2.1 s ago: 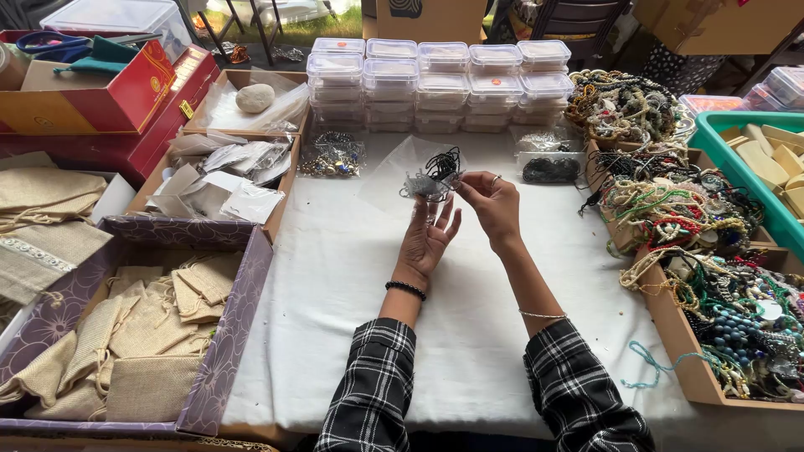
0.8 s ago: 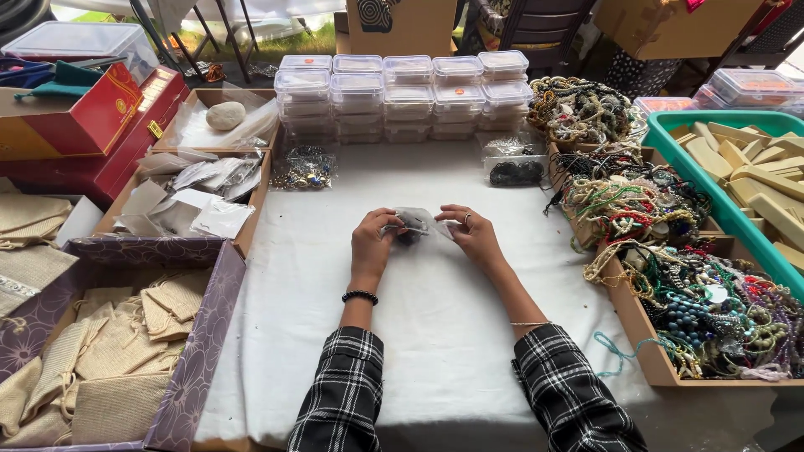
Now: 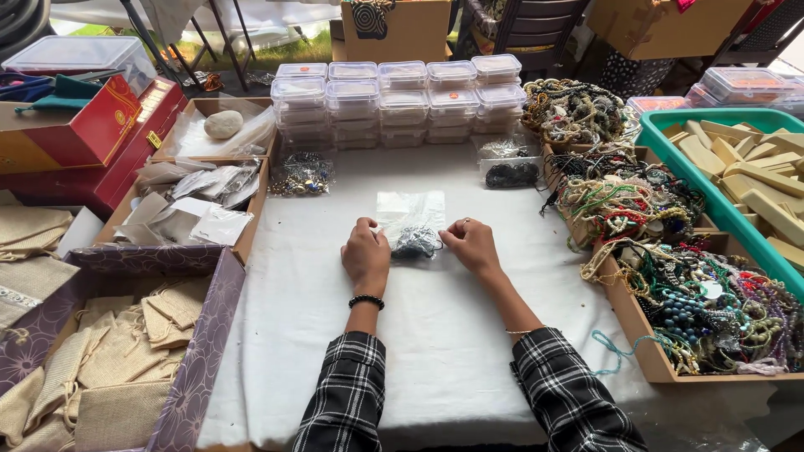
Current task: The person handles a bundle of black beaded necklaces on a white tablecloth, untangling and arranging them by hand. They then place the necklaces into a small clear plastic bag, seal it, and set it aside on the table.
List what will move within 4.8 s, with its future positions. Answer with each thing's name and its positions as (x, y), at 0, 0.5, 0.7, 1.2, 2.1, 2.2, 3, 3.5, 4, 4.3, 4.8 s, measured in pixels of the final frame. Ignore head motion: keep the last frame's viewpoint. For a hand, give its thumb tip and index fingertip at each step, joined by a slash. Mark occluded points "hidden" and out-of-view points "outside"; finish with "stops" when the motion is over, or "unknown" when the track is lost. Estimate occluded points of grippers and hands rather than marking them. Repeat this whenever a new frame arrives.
clear plastic bag of black beads: (412, 235) (426, 243) (426, 243) (431, 247) (437, 252) (437, 255) (427, 245) (433, 243) (439, 254) (435, 251) (439, 258)
left hand: (380, 232)/(372, 226) (414, 227)/(411, 208) (412, 232)/(401, 219) (411, 234)/(391, 224) (413, 224)/(403, 226) (422, 230)/(409, 220) (419, 241)/(422, 228) (429, 253)/(428, 234) (418, 231)/(429, 231) (413, 235)/(418, 230) (398, 250)/(406, 249)
right hand: (440, 232)/(446, 237) (436, 229)/(454, 205) (436, 233)/(455, 219) (451, 231)/(451, 227) (457, 230)/(455, 226) (458, 226)/(456, 223) (451, 251)/(447, 243) (450, 248)/(448, 244) (454, 243)/(450, 234) (459, 242)/(456, 232) (473, 247)/(466, 241)

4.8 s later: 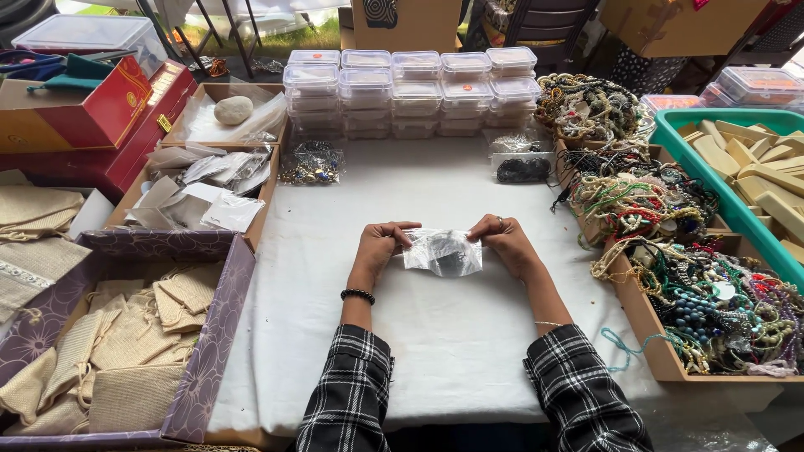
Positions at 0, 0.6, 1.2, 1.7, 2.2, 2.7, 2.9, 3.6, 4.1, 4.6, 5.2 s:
clear plastic bag of black beads: (443, 252) (443, 245) (444, 252) (443, 252) (444, 222) (433, 217) (471, 197) (447, 238) (460, 230) (461, 230) (441, 210)
left hand: (402, 244)/(411, 243) (421, 225)/(420, 220) (412, 234)/(425, 225) (408, 224)/(419, 226) (442, 235)/(436, 209) (406, 210)/(429, 212) (376, 208)/(421, 200) (427, 222)/(438, 219) (459, 237)/(458, 216) (469, 241)/(460, 218) (428, 213)/(398, 190)
right hand: (478, 243)/(471, 237) (471, 236)/(471, 229) (479, 239)/(466, 226) (481, 247)/(462, 238) (490, 212)/(474, 190) (460, 223)/(456, 224) (502, 204)/(494, 200) (476, 220)/(473, 224) (469, 228)/(468, 209) (460, 236)/(458, 237) (467, 221)/(467, 204)

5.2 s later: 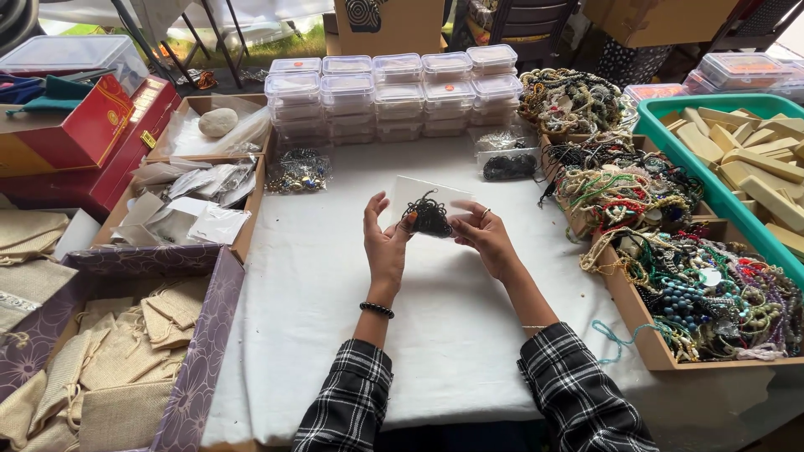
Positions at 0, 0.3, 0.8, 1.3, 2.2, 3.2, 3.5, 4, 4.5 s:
clear plastic bag of black beads: (427, 211) (423, 214) (420, 214) (419, 230) (427, 230) (437, 235) (453, 231) (436, 204) (492, 168)
left hand: (413, 215)/(383, 193) (410, 216)/(374, 216) (396, 208)/(389, 215) (392, 217)/(395, 231) (407, 222)/(409, 208) (401, 210)/(409, 215) (427, 226)/(432, 227) (399, 212)/(404, 209) (457, 169)/(459, 171)
right hand: (453, 220)/(453, 204) (450, 222)/(477, 180) (457, 215)/(456, 214) (455, 224)/(454, 211) (464, 215)/(459, 207) (470, 205)/(468, 209) (484, 198)/(478, 205) (428, 239)/(431, 240) (424, 250)/(433, 250)

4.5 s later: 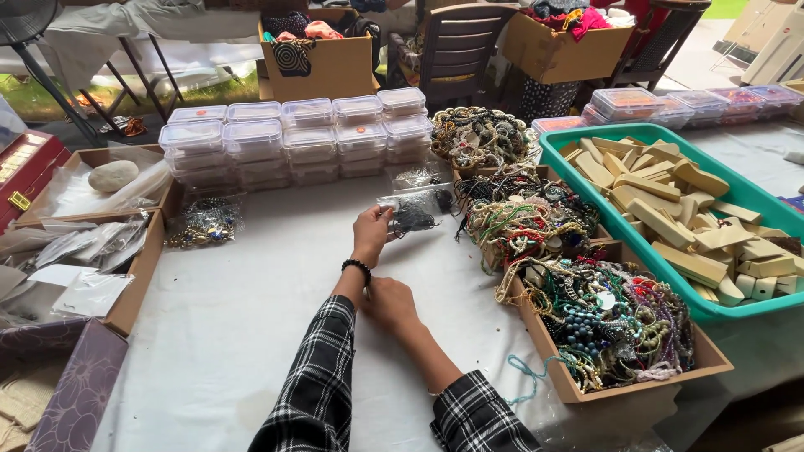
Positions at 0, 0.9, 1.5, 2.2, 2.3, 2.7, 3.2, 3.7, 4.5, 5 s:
clear plastic bag of black beads: (411, 212) (433, 228) stops
black multi-strand beaded necklace: hidden hidden hidden (495, 167) (502, 151) (427, 69) (366, 323) (371, 345) (349, 318) (325, 317)
left hand: (390, 210)/(394, 211) (486, 201)/(486, 202) (481, 176)/(483, 181) (489, 140)/(491, 149) (494, 115)/(501, 117) (411, 0)/outside (338, 356)/(331, 297) (305, 318)/(305, 314) (289, 314)/(285, 299) (344, 346)/(351, 337)
right hand: (360, 296)/(370, 294) (365, 288)/(366, 287) (464, 347)/(464, 345) (361, 299)/(364, 300) (359, 299)/(362, 300) (352, 305)/(361, 306) (439, 269)/(447, 250) (543, 187)/(568, 170) (374, 309)/(370, 304) (356, 323)/(346, 308)

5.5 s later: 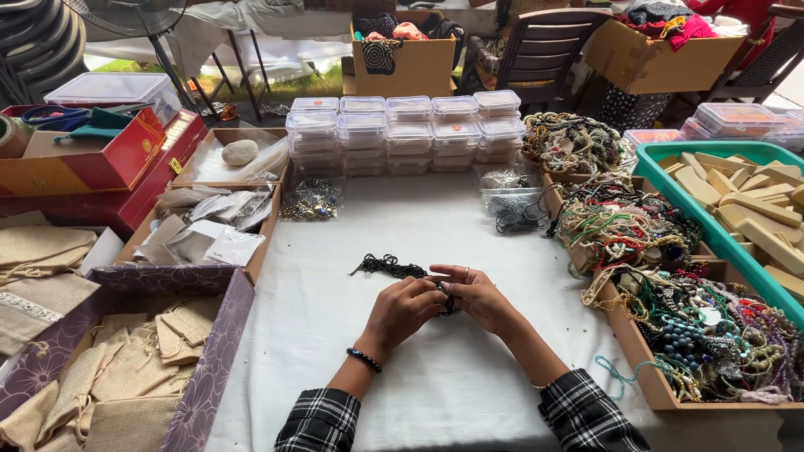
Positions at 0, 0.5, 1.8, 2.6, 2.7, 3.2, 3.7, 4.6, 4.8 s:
black multi-strand beaded necklace: (416, 275) (428, 286) (426, 246) (424, 265) (434, 265) (435, 270) (436, 259) (426, 286) (424, 288)
left hand: (439, 305)/(440, 298) (410, 271)/(411, 267) (317, 259)/(312, 263) (321, 255)/(310, 257) (365, 264)/(356, 246) (398, 277)/(395, 273) (375, 254)/(378, 259) (424, 298)/(426, 264) (424, 295)/(427, 270)
right hand: (444, 284)/(431, 269) (459, 274)/(448, 262) (536, 233)/(529, 232) (524, 231)/(520, 235) (518, 232)/(516, 238) (520, 232)/(517, 238) (526, 231)/(521, 234) (436, 290)/(432, 281) (438, 286)/(433, 279)

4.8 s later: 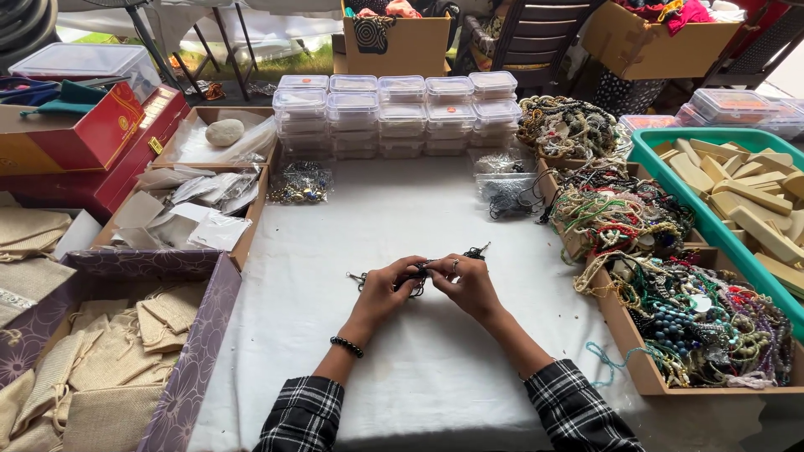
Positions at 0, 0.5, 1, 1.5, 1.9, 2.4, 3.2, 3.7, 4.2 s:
black multi-strand beaded necklace: (420, 275) (418, 276) (434, 272) (433, 271) (420, 256) (421, 267) (439, 263) (419, 277) (412, 258)
left hand: (419, 281)/(423, 256) (413, 274)/(419, 267) (400, 253)/(406, 258) (341, 243)/(346, 251) (303, 233)/(308, 208) (405, 281)/(405, 242) (366, 244)/(357, 239) (399, 271)/(402, 265) (344, 232)/(338, 238)
right hand: (434, 273)/(428, 266) (432, 268)/(426, 268) (470, 244)/(467, 250) (479, 232)/(472, 225) (483, 230)/(473, 213) (442, 287)/(428, 260) (491, 233)/(475, 223) (436, 282)/(427, 266) (473, 236)/(481, 223)

